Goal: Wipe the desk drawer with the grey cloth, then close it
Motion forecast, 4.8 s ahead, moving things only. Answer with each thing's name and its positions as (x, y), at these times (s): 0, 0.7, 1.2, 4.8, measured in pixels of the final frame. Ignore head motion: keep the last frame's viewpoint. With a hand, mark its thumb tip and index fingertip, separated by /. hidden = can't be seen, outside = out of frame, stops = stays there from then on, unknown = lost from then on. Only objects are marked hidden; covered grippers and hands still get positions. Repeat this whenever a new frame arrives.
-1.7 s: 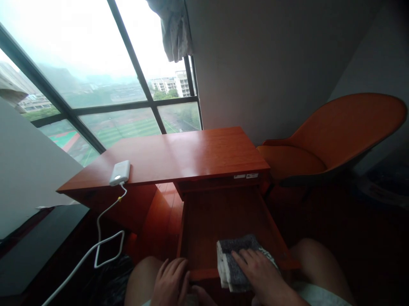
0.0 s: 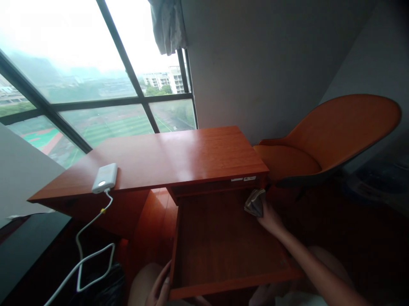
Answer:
grey patterned cloth: (256, 202) (290, 244) (269, 204) hidden
right hand: (260, 215)/(260, 197) (284, 240)/(278, 252) (264, 208)/(262, 209) unknown

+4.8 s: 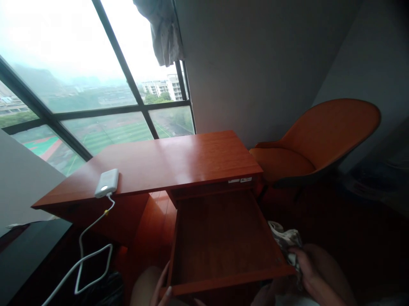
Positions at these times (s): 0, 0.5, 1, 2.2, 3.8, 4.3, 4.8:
grey patterned cloth: hidden hidden hidden (187, 253) (253, 246) (184, 256) (188, 253)
red-brown wooden desk drawer: hidden (223, 235) (222, 226) stops

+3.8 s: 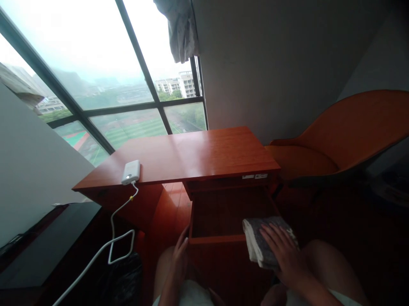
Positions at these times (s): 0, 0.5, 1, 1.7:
grey patterned cloth: (267, 241) (200, 242) (203, 241) hidden
left hand: (187, 239)/(189, 227) (176, 239)/(187, 234) unknown
right hand: (272, 258)/(260, 232) (184, 268)/(186, 235) (197, 254)/(191, 233) unknown

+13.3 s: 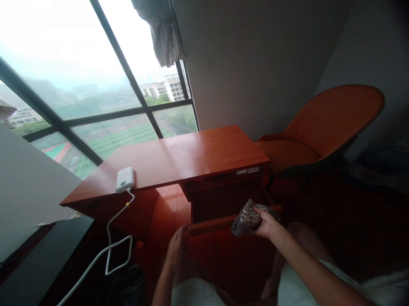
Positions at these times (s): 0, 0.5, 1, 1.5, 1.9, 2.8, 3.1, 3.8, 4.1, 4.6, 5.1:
grey patterned cloth: (251, 218) (273, 214) (275, 214) (226, 227) (201, 233) (228, 226) (251, 220) (277, 213) (267, 209) (205, 235) (251, 221)
left hand: (181, 228)/(187, 225) (182, 230)/(188, 225) (182, 232)/(187, 227) (183, 233)/(188, 227) (184, 231)/(189, 229) (185, 230)/(188, 226) (185, 231)/(187, 226) (187, 237)/(187, 228) (187, 238)/(187, 228) unknown
right hand: (251, 207)/(250, 210) (269, 203)/(270, 208) (275, 203)/(274, 208) (226, 214)/(224, 220) (195, 222)/(187, 230) (227, 212)/(226, 217) (249, 207)/(249, 211) (276, 204)/(279, 206) (265, 208)/(270, 198) (189, 245)/(184, 230) (237, 234)/(240, 211)

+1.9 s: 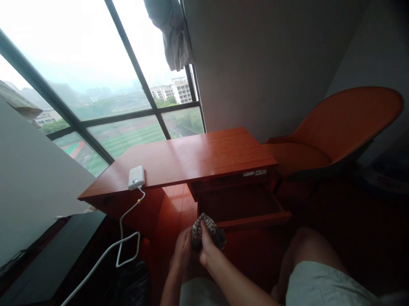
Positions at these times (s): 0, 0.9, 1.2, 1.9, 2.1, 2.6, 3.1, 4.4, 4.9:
grey patterned cloth: (208, 232) (234, 227) (258, 222) (285, 216) (275, 212) (211, 234) (258, 222) hidden (214, 240)
right hand: (202, 221)/(193, 229) (234, 212)/(232, 218) (256, 209)/(255, 213) (284, 207)/(287, 210) (272, 210)/(277, 200) (196, 243)/(191, 228) (244, 235)/(247, 213) unknown

